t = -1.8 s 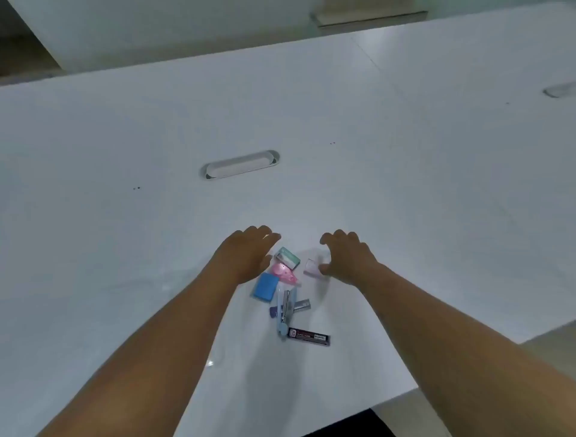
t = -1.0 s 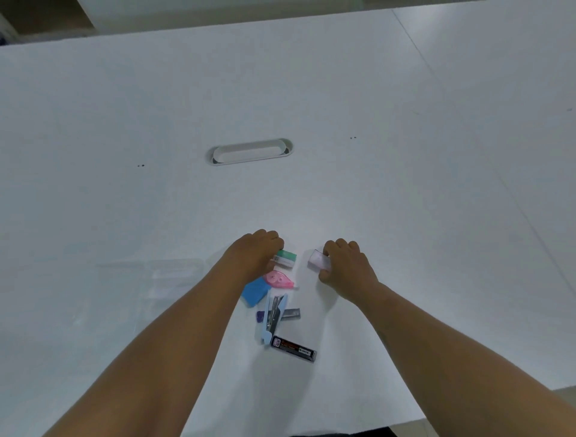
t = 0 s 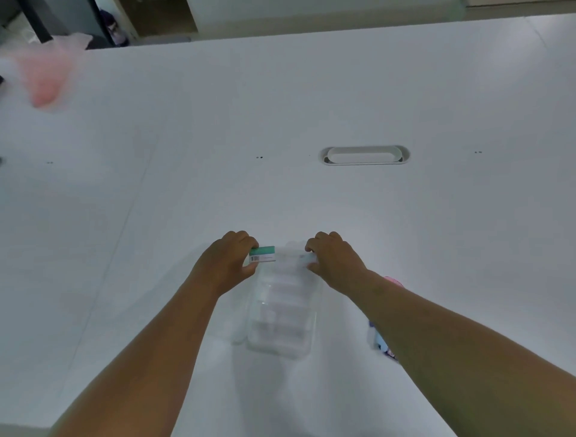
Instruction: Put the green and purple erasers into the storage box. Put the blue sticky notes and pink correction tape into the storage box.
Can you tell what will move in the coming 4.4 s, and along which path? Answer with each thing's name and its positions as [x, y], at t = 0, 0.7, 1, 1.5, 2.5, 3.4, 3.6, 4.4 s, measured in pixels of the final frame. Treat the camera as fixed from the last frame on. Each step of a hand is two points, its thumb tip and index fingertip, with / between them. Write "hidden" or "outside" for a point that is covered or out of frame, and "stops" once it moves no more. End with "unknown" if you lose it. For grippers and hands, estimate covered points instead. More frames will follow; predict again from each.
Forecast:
green and white eraser: [262, 254] [285, 259] [390, 224] stops
pale purple eraser: [307, 259] [310, 262] [416, 227] stops
blue sticky notes: [376, 294] [376, 294] [383, 292] [393, 289] [471, 256] [413, 231] [389, 236] [399, 241]
pink correction tape: [393, 281] [393, 281] [393, 281] [406, 280] [487, 265] [449, 232] [421, 236] [407, 243]
left hand: [254, 260]/[255, 249] [280, 261]/[283, 243] [297, 259]/[298, 241] [330, 245]/[328, 229] [448, 249]/[444, 223] [415, 241]/[411, 220] [393, 246]/[389, 225] [402, 251]/[403, 229]
right hand: [309, 260]/[309, 249] [319, 267]/[321, 249] [335, 267]/[342, 248] [388, 290]/[394, 270] [482, 268]/[479, 247] [457, 234]/[454, 227] [431, 239]/[424, 231] [423, 246]/[419, 239]

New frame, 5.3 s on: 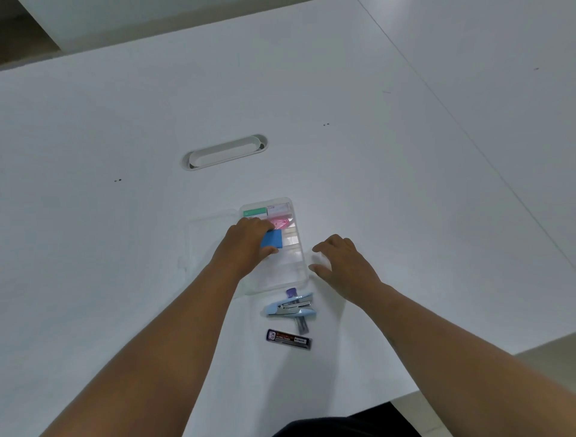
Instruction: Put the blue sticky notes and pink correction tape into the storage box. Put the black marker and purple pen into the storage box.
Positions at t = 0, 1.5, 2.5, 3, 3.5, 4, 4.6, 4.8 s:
blue sticky notes: [273, 239] [270, 240] [270, 240] [270, 240] [270, 240] [266, 236] [252, 237] [252, 237]
black rectangular marker: [289, 339] [289, 339] [254, 256] [268, 256] [265, 253] [255, 253] stops
purple-capped pen: [298, 311] [298, 311] [297, 288] [292, 249] [266, 254] [254, 255] stops
light blue stapler: [291, 306] [345, 292] [318, 283] [318, 283] [318, 283] [318, 283] [318, 283] [322, 279]
left hand: [278, 248]/[272, 225] [289, 311]/[285, 294] [248, 264]/[244, 258] [264, 257]/[259, 242] [260, 248]/[256, 237] [260, 235]/[257, 234] [250, 250]/[235, 226] [239, 252]/[229, 230]
right hand: [312, 263]/[314, 249] [352, 304]/[355, 283] [303, 290]/[310, 287] [301, 251]/[305, 246] [281, 242]/[281, 229] [282, 227]/[286, 229] [307, 263]/[318, 246] [330, 300]/[335, 273]

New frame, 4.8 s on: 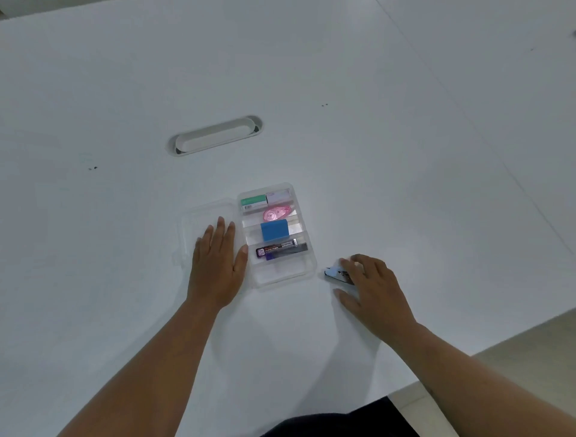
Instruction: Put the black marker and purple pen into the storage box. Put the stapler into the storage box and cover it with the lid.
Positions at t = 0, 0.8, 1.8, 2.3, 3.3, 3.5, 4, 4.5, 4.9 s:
light blue stapler: [343, 276] [270, 270] [229, 270] stops
clear storage box with hinged lid: [276, 234] [276, 234] [274, 248] [277, 254] [271, 264] [272, 265] [270, 266] [265, 262] [264, 269]
left hand: [242, 247]/[228, 222] [234, 250]/[218, 225] [230, 237]/[212, 211] [247, 244]/[235, 216] [245, 211]/[219, 179] [248, 212]/[220, 178] [251, 214]/[224, 177] [192, 184]/[200, 188] [211, 257]/[209, 247]
right hand: [340, 292]/[343, 265] [289, 285]/[276, 259] [266, 225]/[251, 198] [275, 243]/[274, 215] [264, 194]/[274, 165] [264, 192]/[273, 169] [297, 152]/[286, 177] [293, 160]/[282, 179] [296, 218]/[294, 225]

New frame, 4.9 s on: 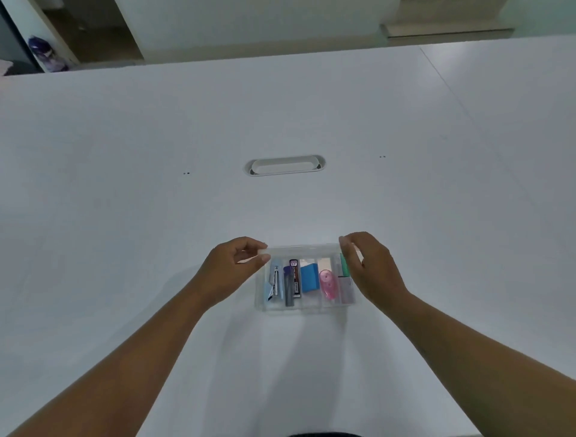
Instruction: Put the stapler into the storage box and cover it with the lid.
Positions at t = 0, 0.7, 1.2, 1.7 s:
clear storage box with hinged lid: [306, 279] [306, 276] [293, 221] [286, 185]
left hand: [268, 255]/[268, 248] [265, 321]/[275, 291] [258, 263]/[263, 237] [269, 207]/[264, 188]
right hand: [345, 240]/[340, 247] [331, 300]/[330, 280] [313, 238]/[312, 219] [298, 204]/[307, 180]

